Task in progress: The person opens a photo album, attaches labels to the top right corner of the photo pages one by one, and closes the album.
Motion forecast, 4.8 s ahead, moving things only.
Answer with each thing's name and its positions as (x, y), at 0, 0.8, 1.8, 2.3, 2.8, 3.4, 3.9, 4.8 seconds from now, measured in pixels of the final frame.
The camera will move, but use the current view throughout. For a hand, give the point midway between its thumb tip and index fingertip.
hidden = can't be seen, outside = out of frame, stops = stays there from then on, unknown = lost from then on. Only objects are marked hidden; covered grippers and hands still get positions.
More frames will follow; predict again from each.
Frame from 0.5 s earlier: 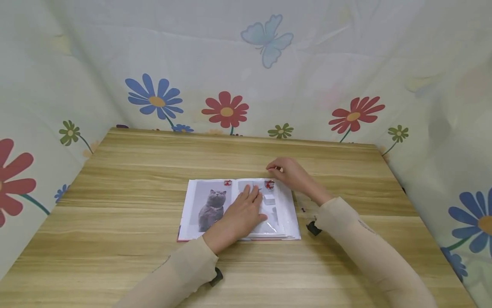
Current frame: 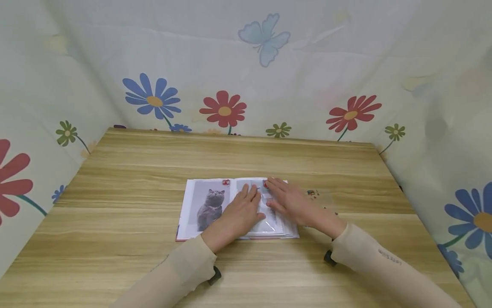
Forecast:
right hand: (261, 191) (261, 190) (265, 200) (260, 199) (261, 189) (259, 183) (260, 188) (262, 181)

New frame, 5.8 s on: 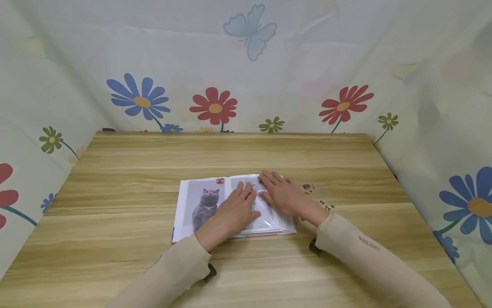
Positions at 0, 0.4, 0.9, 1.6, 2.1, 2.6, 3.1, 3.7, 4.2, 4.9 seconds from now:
right hand: (255, 182) (259, 180) (257, 194) (254, 186) (254, 183) (257, 182) (265, 179) (267, 180) (264, 183) (264, 186)

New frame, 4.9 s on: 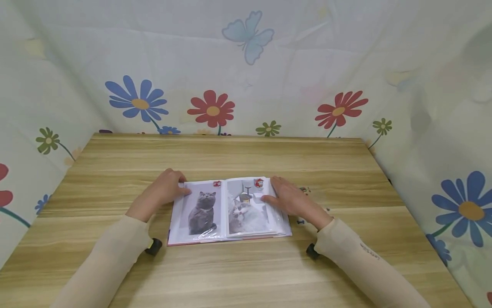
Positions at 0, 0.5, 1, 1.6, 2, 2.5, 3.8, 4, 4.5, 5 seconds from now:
photo album with cat pictures: (228, 210) (228, 210) (228, 210) (234, 206) (245, 205) (254, 207) stops
left hand: (185, 186) (185, 185) (184, 181) (195, 164) (210, 160) (231, 163) (234, 205) (235, 207) (238, 208) unknown
right hand: (261, 188) (262, 186) (261, 186) (261, 183) (263, 177) (265, 176) (258, 201) (259, 204) (263, 206) unknown

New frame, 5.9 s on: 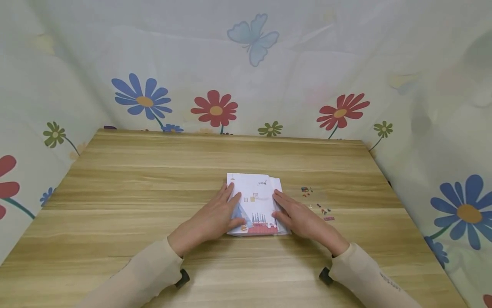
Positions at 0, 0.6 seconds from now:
left hand: (238, 205) (214, 183)
right hand: (268, 202) (275, 184)

